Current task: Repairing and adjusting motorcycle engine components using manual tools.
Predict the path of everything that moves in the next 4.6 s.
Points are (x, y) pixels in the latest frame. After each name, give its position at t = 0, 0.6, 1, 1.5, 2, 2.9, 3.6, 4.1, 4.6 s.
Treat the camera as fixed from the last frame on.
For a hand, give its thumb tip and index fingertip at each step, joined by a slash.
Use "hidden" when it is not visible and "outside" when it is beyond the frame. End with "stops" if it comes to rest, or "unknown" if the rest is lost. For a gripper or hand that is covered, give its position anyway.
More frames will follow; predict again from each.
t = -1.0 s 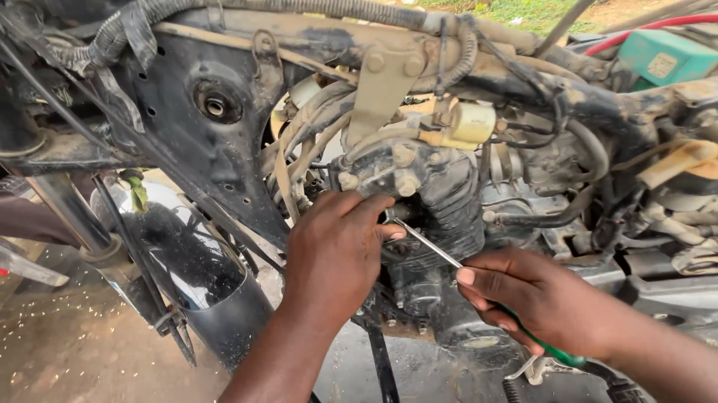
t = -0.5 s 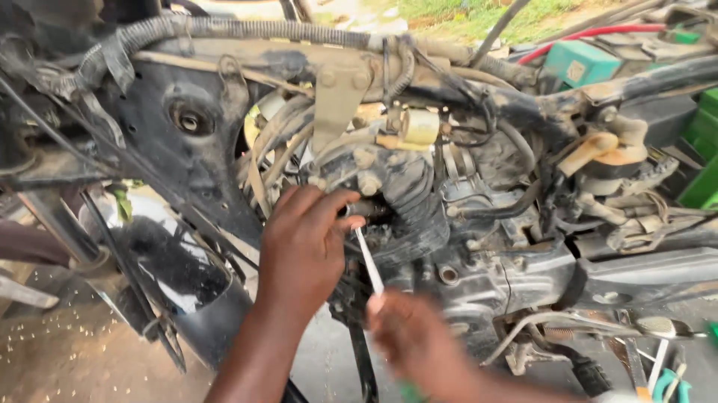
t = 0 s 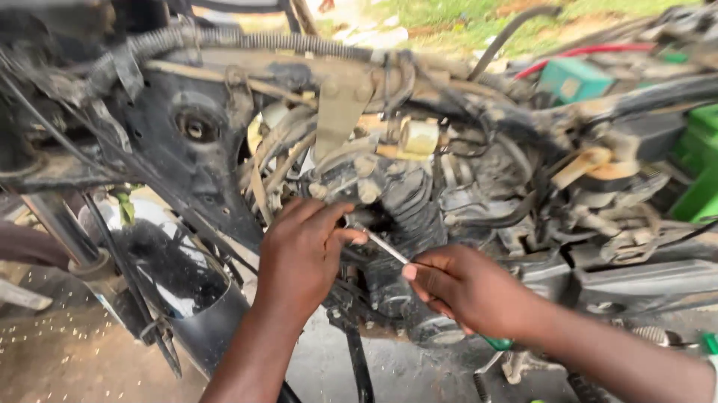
green-handled screwdriver: (429, 284) (449, 279) (437, 275) (353, 325) (464, 242) (429, 311) (373, 321) (462, 237) (458, 241)
metal spark plug socket wrench: (355, 218) (360, 225) (356, 219) (363, 235) (356, 217) (371, 221) (368, 222) (372, 215) (360, 216)
left hand: (339, 229)/(345, 206) (364, 228)/(348, 210) (349, 232)/(346, 205) (347, 235)/(355, 215) (353, 226)/(347, 206) (346, 224)/(361, 205) (350, 229)/(356, 205) (375, 204)/(350, 215) (365, 205)/(341, 214)
right hand: (410, 283)/(421, 304) (424, 271)/(415, 272) (419, 261)/(438, 286) (358, 302)/(351, 326) (434, 244)/(459, 268) (404, 292)/(424, 327) (362, 290)/(365, 326) (432, 234)/(428, 256) (423, 240)/(423, 261)

